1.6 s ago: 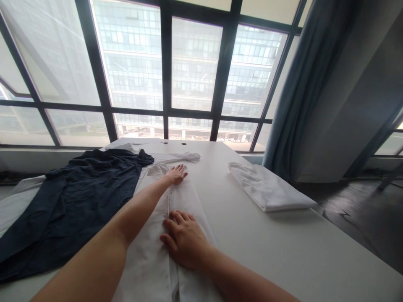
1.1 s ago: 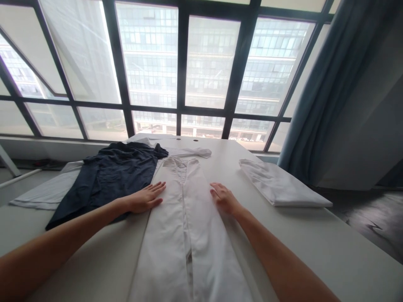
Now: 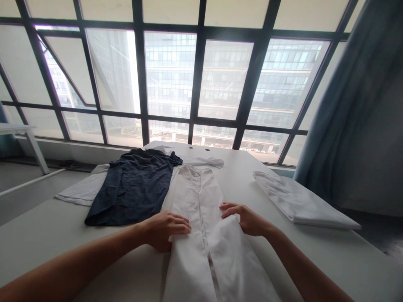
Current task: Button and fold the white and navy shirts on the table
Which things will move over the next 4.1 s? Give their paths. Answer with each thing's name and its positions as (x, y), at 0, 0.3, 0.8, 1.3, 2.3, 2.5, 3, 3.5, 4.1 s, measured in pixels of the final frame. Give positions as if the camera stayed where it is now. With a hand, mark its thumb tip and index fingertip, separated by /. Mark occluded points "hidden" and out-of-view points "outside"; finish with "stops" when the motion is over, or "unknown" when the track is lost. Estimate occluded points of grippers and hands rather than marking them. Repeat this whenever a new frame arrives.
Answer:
white shirt: (203, 229) (202, 226) (209, 208) (208, 211) (207, 210) (203, 200) stops
left hand: (176, 246)/(192, 238) (184, 228)/(188, 221) (190, 205)/(188, 214) (189, 186)/(185, 189) (188, 218)/(182, 204) (185, 201)/(175, 188) (180, 201)/(177, 194) (180, 202)/(175, 194) (179, 214)/(176, 198)
right hand: (225, 226)/(220, 221) (226, 232)/(219, 220) (226, 211)/(228, 217) (225, 199)/(227, 204) (231, 227)/(228, 216) (224, 210)/(228, 198) (230, 202)/(234, 197) (230, 204)/(232, 201) (229, 215)/(230, 198)

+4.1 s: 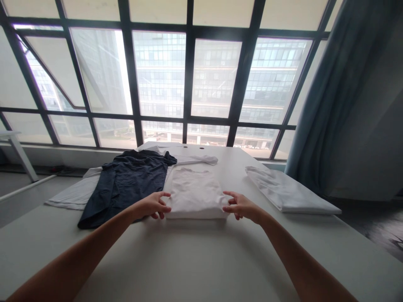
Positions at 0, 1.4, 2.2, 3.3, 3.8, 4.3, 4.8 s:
white shirt: (196, 194) (197, 195) (199, 197) (197, 206) (203, 232) (203, 234) (206, 232)
left hand: (173, 211)/(171, 197) (176, 208)/(177, 198) (195, 209)/(199, 197) (189, 220)/(189, 211) (192, 222)/(197, 207) (187, 214)/(190, 200) (173, 198)/(172, 191)
right hand: (221, 209)/(223, 193) (222, 207)/(221, 197) (207, 199)/(210, 184) (200, 213)/(204, 206) (197, 220)/(193, 204) (196, 220)/(194, 206) (217, 202)/(219, 195)

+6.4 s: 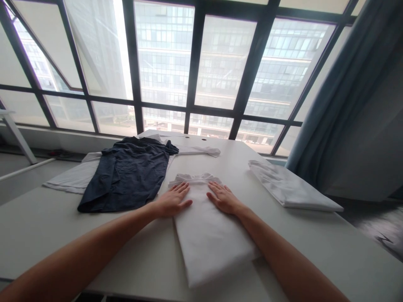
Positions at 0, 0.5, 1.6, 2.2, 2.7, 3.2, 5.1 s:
white shirt: (207, 221) (208, 218) (207, 216) (197, 201) (200, 200) (220, 215) (290, 182)
left hand: (193, 201)/(191, 188) (188, 195)/(184, 181) (201, 215)/(202, 197) (198, 207)/(198, 192) (187, 206)/(188, 192) (194, 212)/(195, 201) (166, 188)/(163, 182)
right hand: (207, 194)/(206, 185) (214, 190)/(214, 183) (210, 192)/(210, 184) (198, 203)/(195, 192) (222, 189)/(225, 188) (233, 188)/(237, 199) (220, 195)/(223, 192)

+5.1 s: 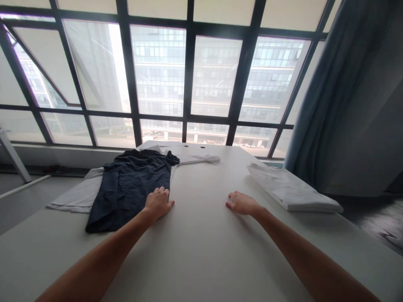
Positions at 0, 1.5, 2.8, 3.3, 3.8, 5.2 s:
navy short-sleeved shirt: (135, 186) (197, 230) (201, 196) (202, 191) (203, 231) (200, 235)
left hand: (173, 200)/(169, 195) (175, 204)/(175, 206) (159, 176)/(160, 177) (145, 168)/(143, 169) (159, 189)/(162, 194) (150, 194)/(146, 188)
right hand: (226, 204)/(228, 200) (235, 193)/(233, 192) (243, 189)/(242, 188) (252, 178)/(248, 181) (262, 187)/(253, 194) (238, 191)/(240, 191)

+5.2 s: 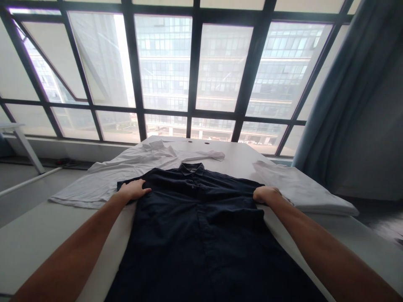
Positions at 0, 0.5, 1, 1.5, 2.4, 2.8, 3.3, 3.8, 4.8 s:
navy short-sleeved shirt: (201, 231) (198, 217) (203, 204) (202, 197) (201, 191) stops
left hand: (152, 188)/(149, 182) (182, 176)/(180, 178) (193, 173)/(190, 169) (203, 169)/(201, 171) stops
right hand: (242, 188)/(245, 188) (212, 181)/(213, 176) (216, 177)/(222, 174) (214, 169)/(215, 168) (204, 169)/(206, 170) (205, 169)/(205, 169) (203, 169)/(204, 170) (205, 169)/(205, 171) (206, 167)/(206, 170)

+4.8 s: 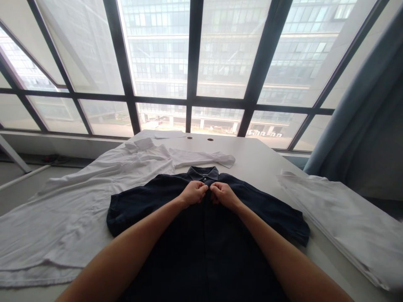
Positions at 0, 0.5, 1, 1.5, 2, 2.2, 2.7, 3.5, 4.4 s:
navy short-sleeved shirt: (205, 235) (204, 236) (206, 239) (206, 239) (205, 241) (205, 242) stops
left hand: (208, 187)/(206, 193) (202, 190)/(200, 191) (206, 205)/(205, 207) (207, 208)/(203, 215) (210, 205)/(205, 213) (212, 206)/(204, 213) (208, 206)/(203, 213) (217, 209)/(205, 218) (208, 209)/(203, 213)
right hand: (210, 187)/(210, 192) (202, 196)/(209, 201) (211, 210)/(213, 214) (210, 209)/(212, 212) (212, 207)/(210, 209) (211, 210)/(209, 209) (205, 212)/(210, 212) (207, 212)/(208, 213) (210, 209)/(210, 213)

